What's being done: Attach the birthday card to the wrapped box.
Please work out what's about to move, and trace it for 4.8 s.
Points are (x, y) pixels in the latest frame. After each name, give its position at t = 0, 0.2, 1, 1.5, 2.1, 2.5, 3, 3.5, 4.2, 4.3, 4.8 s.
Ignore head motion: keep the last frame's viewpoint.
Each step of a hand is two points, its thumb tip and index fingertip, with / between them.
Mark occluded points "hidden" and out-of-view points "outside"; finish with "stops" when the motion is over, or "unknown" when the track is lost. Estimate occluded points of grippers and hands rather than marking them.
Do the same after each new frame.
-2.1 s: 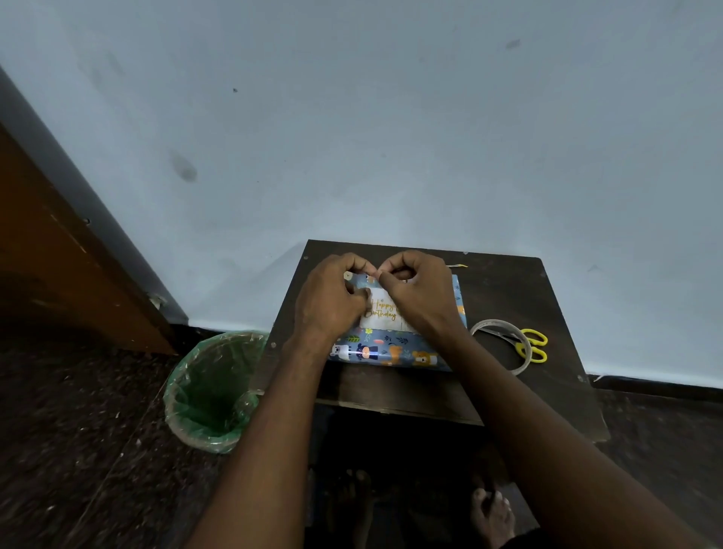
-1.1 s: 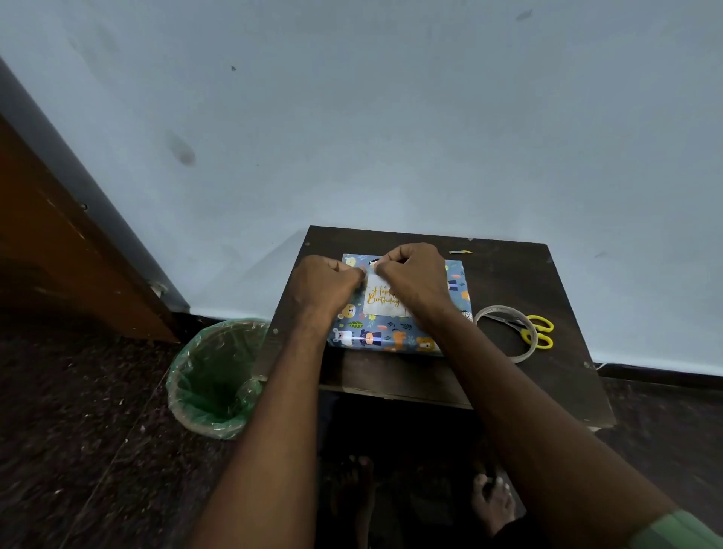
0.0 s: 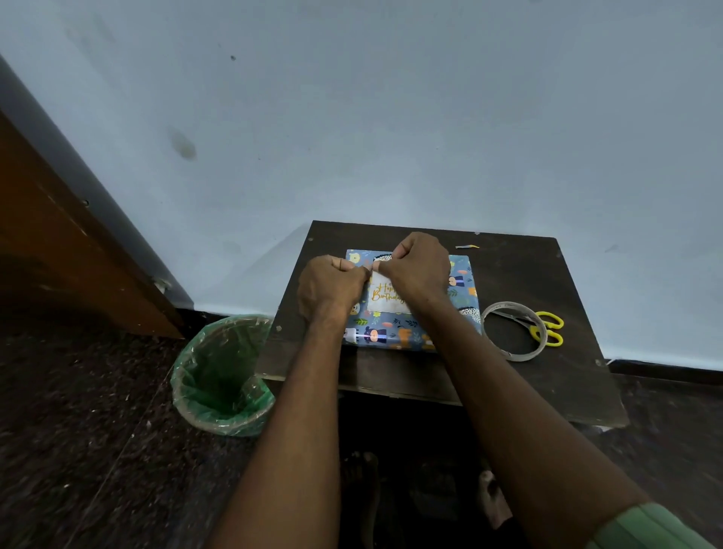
roll of clear tape: (514, 331) (514, 331) (514, 331) (533, 311) (522, 281) (502, 290) (509, 299) (505, 312) stops
yellow-handled scissors: (539, 326) (539, 326) (539, 326) (539, 326) (539, 326) (539, 326) (539, 326) (539, 326) (533, 319) (532, 314) (547, 282)
left hand: (366, 263)/(358, 275) (358, 267)/(356, 271) (472, 278)/(485, 273) (477, 273)/(491, 269) (494, 265)/(492, 269) (484, 262)/(483, 261) (491, 256)/(491, 244) (503, 277)/(500, 256) (494, 275)/(498, 255) (492, 275)/(499, 256) (483, 274)/(499, 253)
right hand: (379, 259)/(392, 263) (384, 256)/(395, 256) (522, 320)/(518, 303) (529, 290)/(530, 292) (539, 263)/(527, 250) (512, 264)/(499, 258) (501, 288)/(498, 288) (503, 302)/(503, 297) (551, 326)/(535, 316) (543, 317)/(534, 309) (559, 283)/(534, 284)

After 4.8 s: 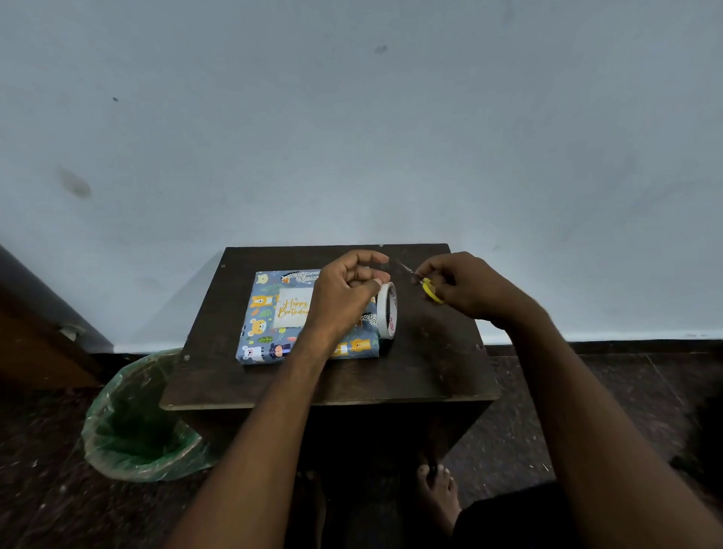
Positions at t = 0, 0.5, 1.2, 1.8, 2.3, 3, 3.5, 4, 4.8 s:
roll of clear tape: (387, 310) (393, 311) (398, 312) (397, 309) (408, 314) (404, 298) (398, 318) (407, 313) (394, 326)
yellow-handled scissors: (423, 283) (430, 290) (426, 287) (427, 315) (432, 321) stops
left hand: (373, 283)/(383, 262) (387, 280)/(390, 260) (392, 282)/(397, 258) (394, 284)/(389, 250) (404, 276)/(387, 232) (394, 266)/(370, 238) (356, 289)/(366, 256) (335, 285)/(351, 261) (321, 287)/(338, 267)
right hand: (439, 283)/(418, 286) (441, 305)/(425, 294) (436, 296)/(417, 287) (437, 320)/(425, 306) (418, 295)/(412, 306) (421, 278)/(415, 289) (403, 296)/(381, 292) (418, 297)/(408, 302) (353, 264)/(348, 283)

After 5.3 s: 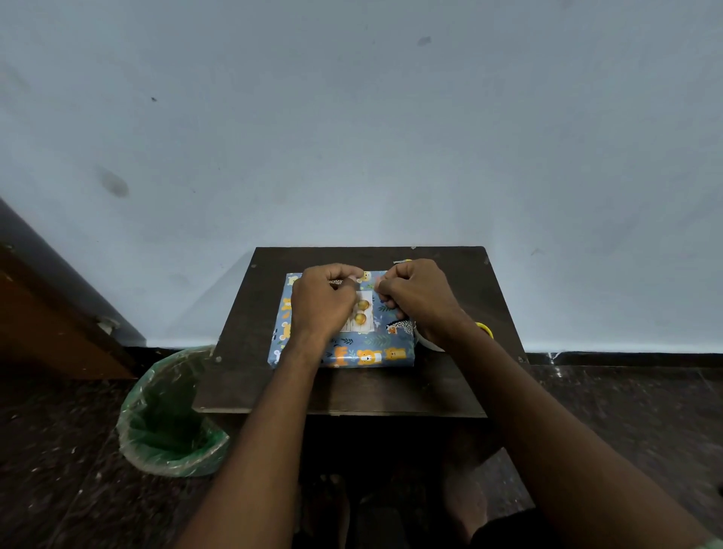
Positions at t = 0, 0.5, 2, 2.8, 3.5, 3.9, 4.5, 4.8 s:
roll of clear tape: (429, 338) (429, 338) (429, 338) (429, 338) (442, 328) (439, 304) (435, 299) (429, 301)
left hand: (349, 279)/(361, 272) (370, 267)/(368, 275) (361, 284)/(361, 291) (376, 281)/(388, 272) (390, 295)/(403, 291) (398, 269)/(415, 279) (416, 273)/(413, 288) (414, 277)/(411, 275)
right hand: (386, 287)/(382, 298) (386, 288)/(384, 298) (373, 289)/(393, 289) (432, 315)/(412, 309) (445, 299)/(441, 298) (444, 278)/(434, 273) (441, 274)/(433, 275) (437, 277)/(431, 276)

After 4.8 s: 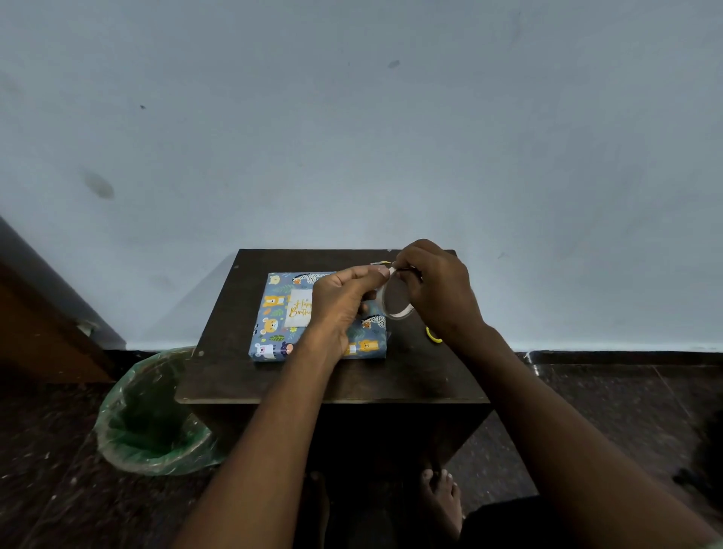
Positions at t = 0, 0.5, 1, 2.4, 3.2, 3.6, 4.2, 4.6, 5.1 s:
roll of clear tape: (395, 293) (401, 309) (409, 316) (395, 316) (397, 316) (400, 317) (397, 314) (395, 313) (409, 312)
yellow-handled scissors: (433, 332) (433, 332) (433, 332) (424, 292) (425, 293) (421, 290) (422, 288) (423, 321) (426, 325)
left hand: (387, 275)/(384, 273) (378, 261)/(378, 256) (401, 287)/(394, 266) (380, 285)/(389, 266) (381, 285)/(390, 266) (387, 286)/(395, 267) (383, 285)/(380, 256) (393, 279)/(387, 251) (402, 277)/(396, 241)
right hand: (408, 275)/(401, 274) (412, 296)/(402, 294) (413, 299)/(410, 300) (444, 295)/(421, 296) (438, 308)/(420, 293) (431, 302)/(414, 289) (438, 296)/(421, 290) (436, 317)/(429, 312) (406, 295)/(416, 309)

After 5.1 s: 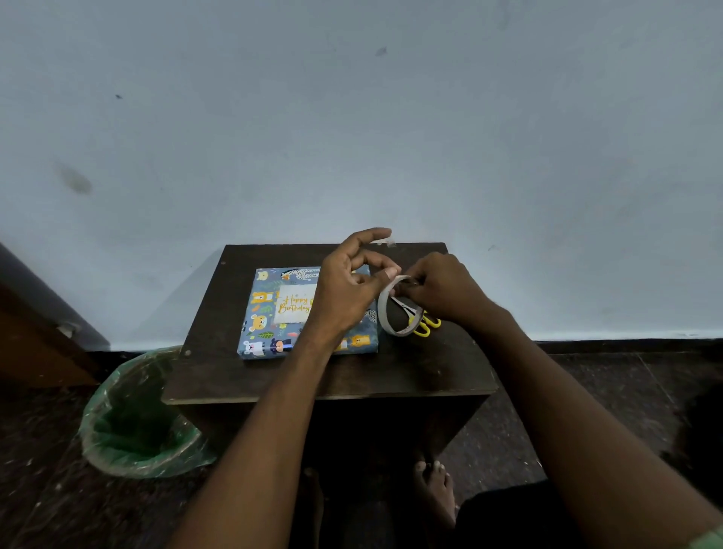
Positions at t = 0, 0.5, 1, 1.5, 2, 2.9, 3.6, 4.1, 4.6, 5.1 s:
roll of clear tape: (400, 306) (400, 295) (402, 306) (393, 330) stops
left hand: (393, 270)/(385, 234) (390, 264)/(374, 238) (368, 284)/(358, 261) (316, 301)/(338, 292) (315, 300)/(334, 295) (325, 287)/(327, 303) (335, 313)/(323, 324) (334, 321)/(313, 329) (338, 323)/(318, 323) (332, 327)/(327, 317)
right hand: (397, 288)/(406, 302) (400, 279)/(418, 294) (401, 286)/(405, 296) (407, 293)/(393, 281) (346, 288)/(339, 288) (349, 294)/(348, 302) (350, 307)/(353, 313) (351, 305)/(349, 313) (350, 315)/(352, 301) (348, 321)/(350, 298)

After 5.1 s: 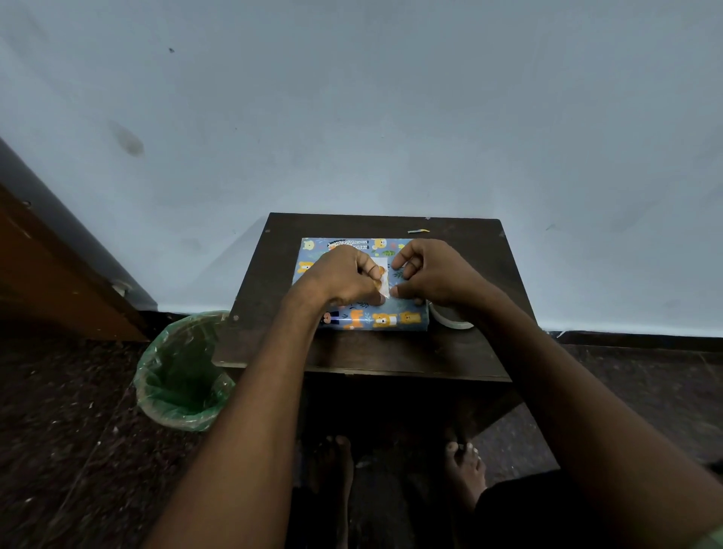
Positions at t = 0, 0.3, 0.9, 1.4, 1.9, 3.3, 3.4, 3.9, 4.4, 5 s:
roll of clear tape: (453, 312) (453, 312) (471, 281) (454, 259) (441, 269) (450, 286) (450, 287) (448, 286) (453, 285) (456, 285)
yellow-handled scissors: (469, 297) (469, 297) (469, 297) (469, 297) (469, 297) (465, 295) (459, 291) (478, 268) (468, 270) (464, 263)
left hand: (380, 302)/(376, 291) (381, 273)/(396, 270) (411, 256)/(421, 253) (428, 241)/(426, 242) (418, 235)/(419, 234) (427, 252)/(435, 236) (428, 252)/(435, 236) (420, 257)/(434, 235) (426, 258)/(436, 235) (430, 259)/(439, 236)
right hand: (396, 297)/(399, 273) (454, 271)/(438, 262) (472, 261)/(464, 259) (464, 245)/(458, 241) (450, 255)/(434, 254) (481, 298)/(473, 284) (473, 295)/(469, 283) (490, 264)/(470, 271) (469, 284)/(462, 270) (473, 269)/(458, 263)

